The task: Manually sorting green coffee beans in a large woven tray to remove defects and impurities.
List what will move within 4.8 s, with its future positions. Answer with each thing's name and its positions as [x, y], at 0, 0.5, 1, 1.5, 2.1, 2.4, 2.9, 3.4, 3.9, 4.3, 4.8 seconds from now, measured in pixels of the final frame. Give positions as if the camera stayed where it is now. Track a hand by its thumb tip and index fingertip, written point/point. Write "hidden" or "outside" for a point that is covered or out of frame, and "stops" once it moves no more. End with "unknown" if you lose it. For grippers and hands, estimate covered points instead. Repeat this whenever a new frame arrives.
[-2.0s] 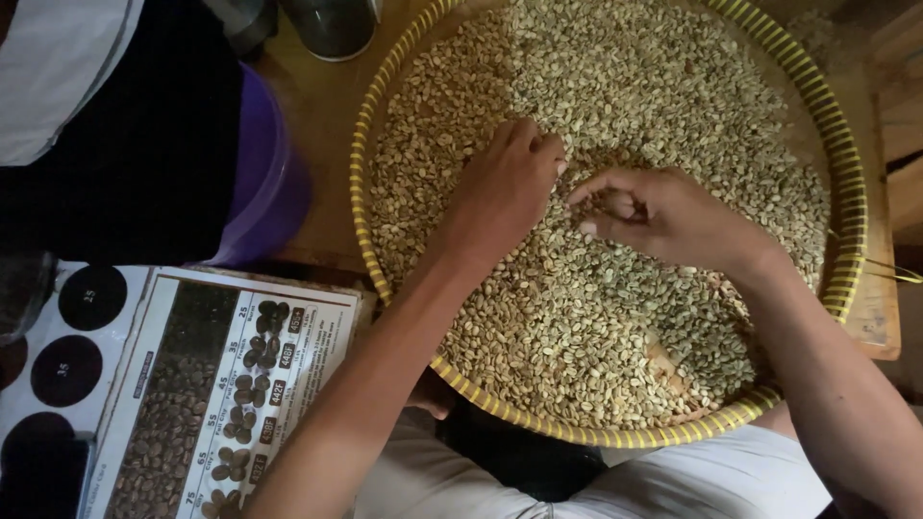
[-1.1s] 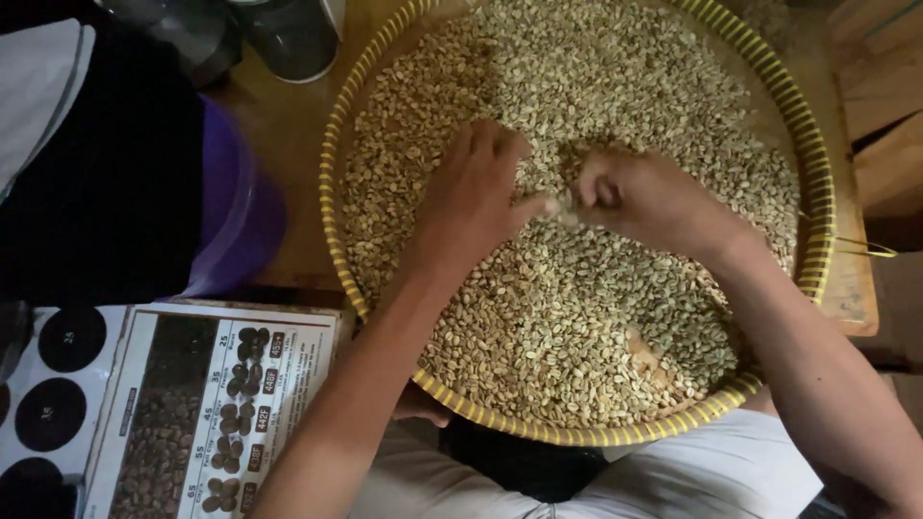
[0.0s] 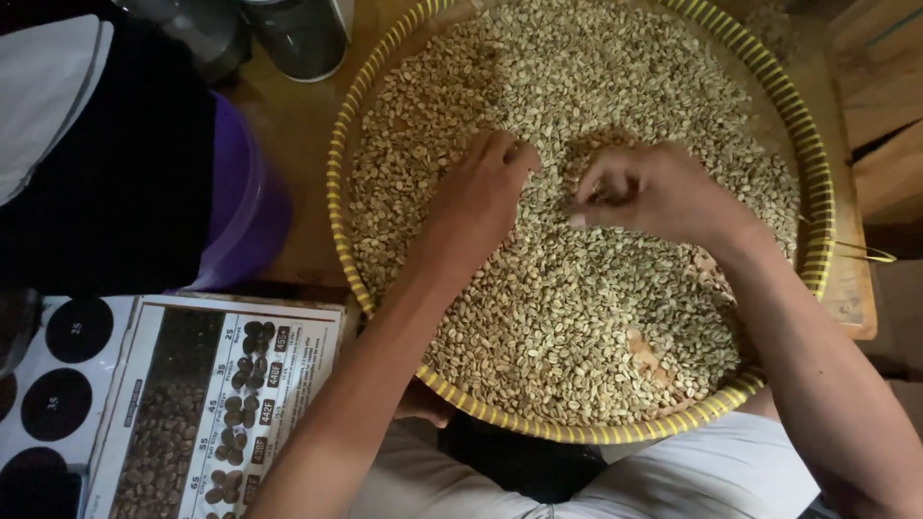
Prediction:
left hand: [521, 182]/[525, 169] [532, 189]/[535, 176] [534, 189]/[532, 177] [534, 192]/[530, 178] [532, 190]/[533, 180] [554, 211]/[539, 192] [533, 193]/[538, 179] stops
right hand: [587, 220]/[584, 192] [605, 183]/[606, 165] [577, 247]/[564, 231] [593, 221]/[573, 209] [583, 236]/[574, 202] [597, 207]/[596, 182] [586, 259]/[563, 240] [578, 254]/[558, 239] [577, 296]/[552, 271] [572, 299]/[539, 275] [578, 296]/[549, 270]

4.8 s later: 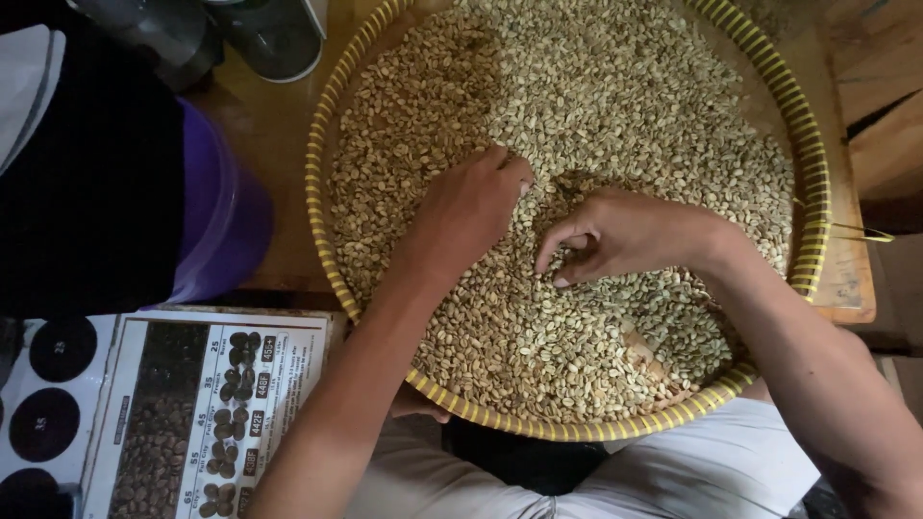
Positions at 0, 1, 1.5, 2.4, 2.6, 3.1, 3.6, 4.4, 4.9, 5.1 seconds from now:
left hand: [517, 181]/[520, 168] [523, 179]/[522, 172] [508, 172]/[514, 165] [503, 156]/[514, 143] [502, 157]/[509, 138] [471, 247]/[478, 238] [463, 251]/[478, 257] [480, 234]/[480, 236] [472, 209]/[477, 215] [466, 205]/[470, 204]
right hand: [564, 287]/[534, 261] [599, 161]/[595, 187] [543, 255]/[530, 239] [531, 265]/[516, 247] [526, 262]/[513, 248] [549, 185]/[540, 198] [510, 141]/[559, 182] [506, 203]/[533, 212] [496, 234]/[507, 213] [505, 222]/[516, 225]

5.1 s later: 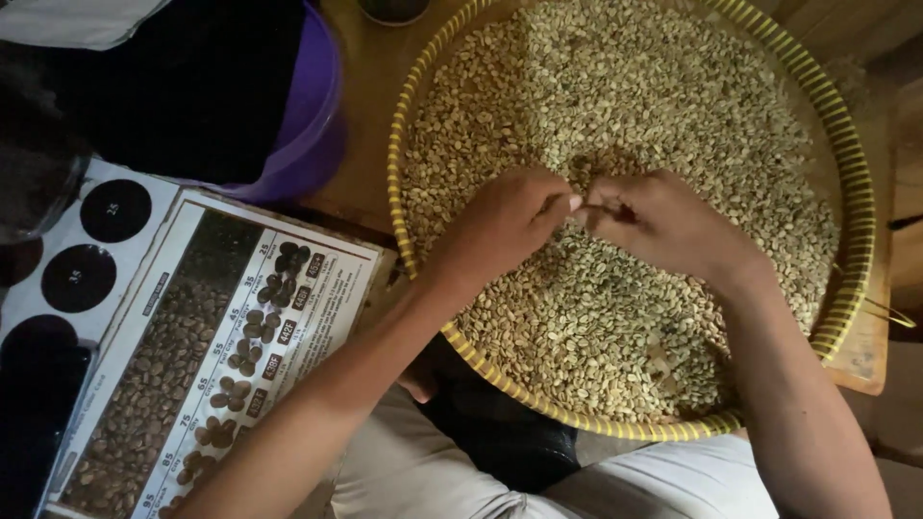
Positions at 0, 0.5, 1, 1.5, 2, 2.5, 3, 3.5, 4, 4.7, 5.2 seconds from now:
left hand: [563, 195]/[560, 196] [553, 227]/[562, 205] [577, 175]/[589, 177] [610, 214]/[610, 221] [578, 197]/[585, 196] [549, 243]/[569, 233] [554, 236]/[566, 232] [551, 222]/[575, 195] [563, 219]/[566, 208] [570, 226]/[580, 218] [583, 260]/[580, 258]
right hand: [589, 223]/[597, 230] [676, 123]/[697, 168] [636, 223]/[608, 242] [611, 170]/[598, 182] [622, 244]/[606, 238] [633, 283]/[615, 265] [632, 213]/[622, 195] [643, 225]/[600, 211] [646, 218]/[609, 205] [627, 245]/[615, 227] [639, 227]/[624, 218]

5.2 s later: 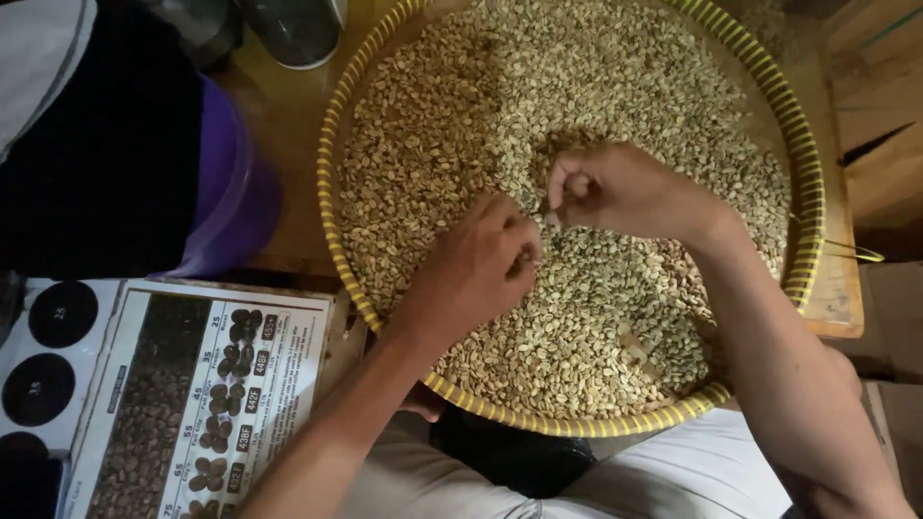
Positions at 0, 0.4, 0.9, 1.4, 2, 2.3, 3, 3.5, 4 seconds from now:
left hand: [523, 257]/[520, 257] [533, 271]/[535, 256] [520, 236]/[516, 232] [516, 223]/[506, 229] [493, 213]/[505, 204] [493, 218]/[499, 199] [484, 220]/[496, 213] [487, 218]/[496, 209] [481, 215]/[490, 209]
right hand: [571, 213]/[555, 207] [573, 221]/[558, 212] [556, 234]/[547, 223] [529, 246]/[517, 234] [557, 199]/[585, 234] [553, 263]/[584, 252] [552, 222]/[533, 223] [543, 215]/[529, 199] [528, 284]/[507, 263]

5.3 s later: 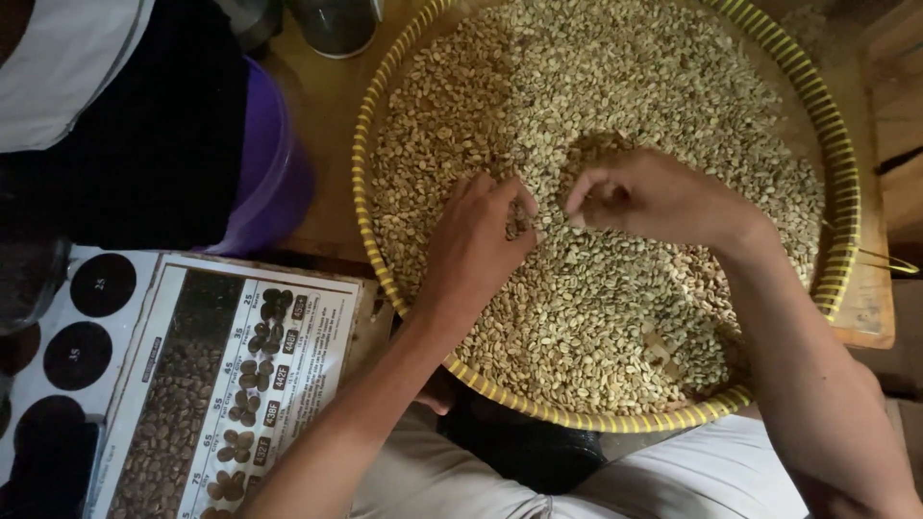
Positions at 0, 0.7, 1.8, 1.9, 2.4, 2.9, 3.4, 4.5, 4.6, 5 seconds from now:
small bunch of defective coffee beans: hidden hidden hidden hidden hidden [660, 129] [723, 99] hidden hidden hidden
left hand: [521, 225]/[523, 215] [507, 218]/[516, 211] [500, 207]/[509, 177] [501, 208]/[509, 179] [531, 241]/[532, 225] [530, 217]/[525, 214] [530, 217]/[530, 214] [550, 229]/[545, 220] stops
right hand: [589, 220]/[568, 210] [597, 185]/[584, 165] [613, 131]/[634, 145] [663, 82]/[670, 110] [665, 85]/[661, 90] [685, 73]/[642, 65] [765, 49]/[733, 17] outside outside outside

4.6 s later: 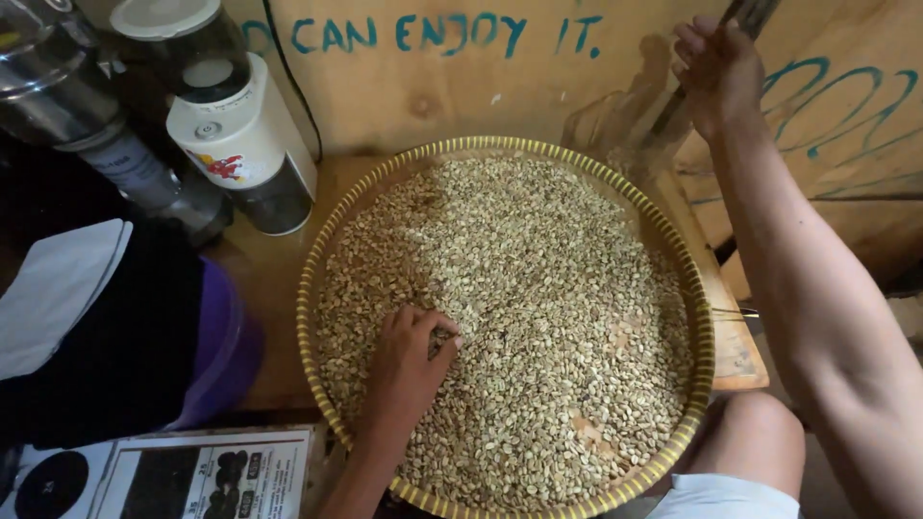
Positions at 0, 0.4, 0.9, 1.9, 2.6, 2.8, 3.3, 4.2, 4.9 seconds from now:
handful of green coffee beans: hidden hidden hidden [507, 347] [496, 361] [491, 293] [486, 240] [498, 314] hidden
left hand: [455, 344]/[451, 335] [455, 342]/[451, 336] [432, 324]/[440, 320] [480, 320]/[505, 313] [516, 405]/[488, 293] [477, 314]/[465, 234] [475, 233]/[464, 204] [508, 350]/[485, 268] [443, 274]/[455, 242]
right hand: [733, 31]/[699, 25] outside/[700, 9] [629, 108]/[631, 110] [564, 352]/[538, 324] [490, 398]/[473, 299] [494, 329]/[469, 232] [479, 264]/[468, 211] [498, 329]/[484, 284] [498, 288]/[479, 270]

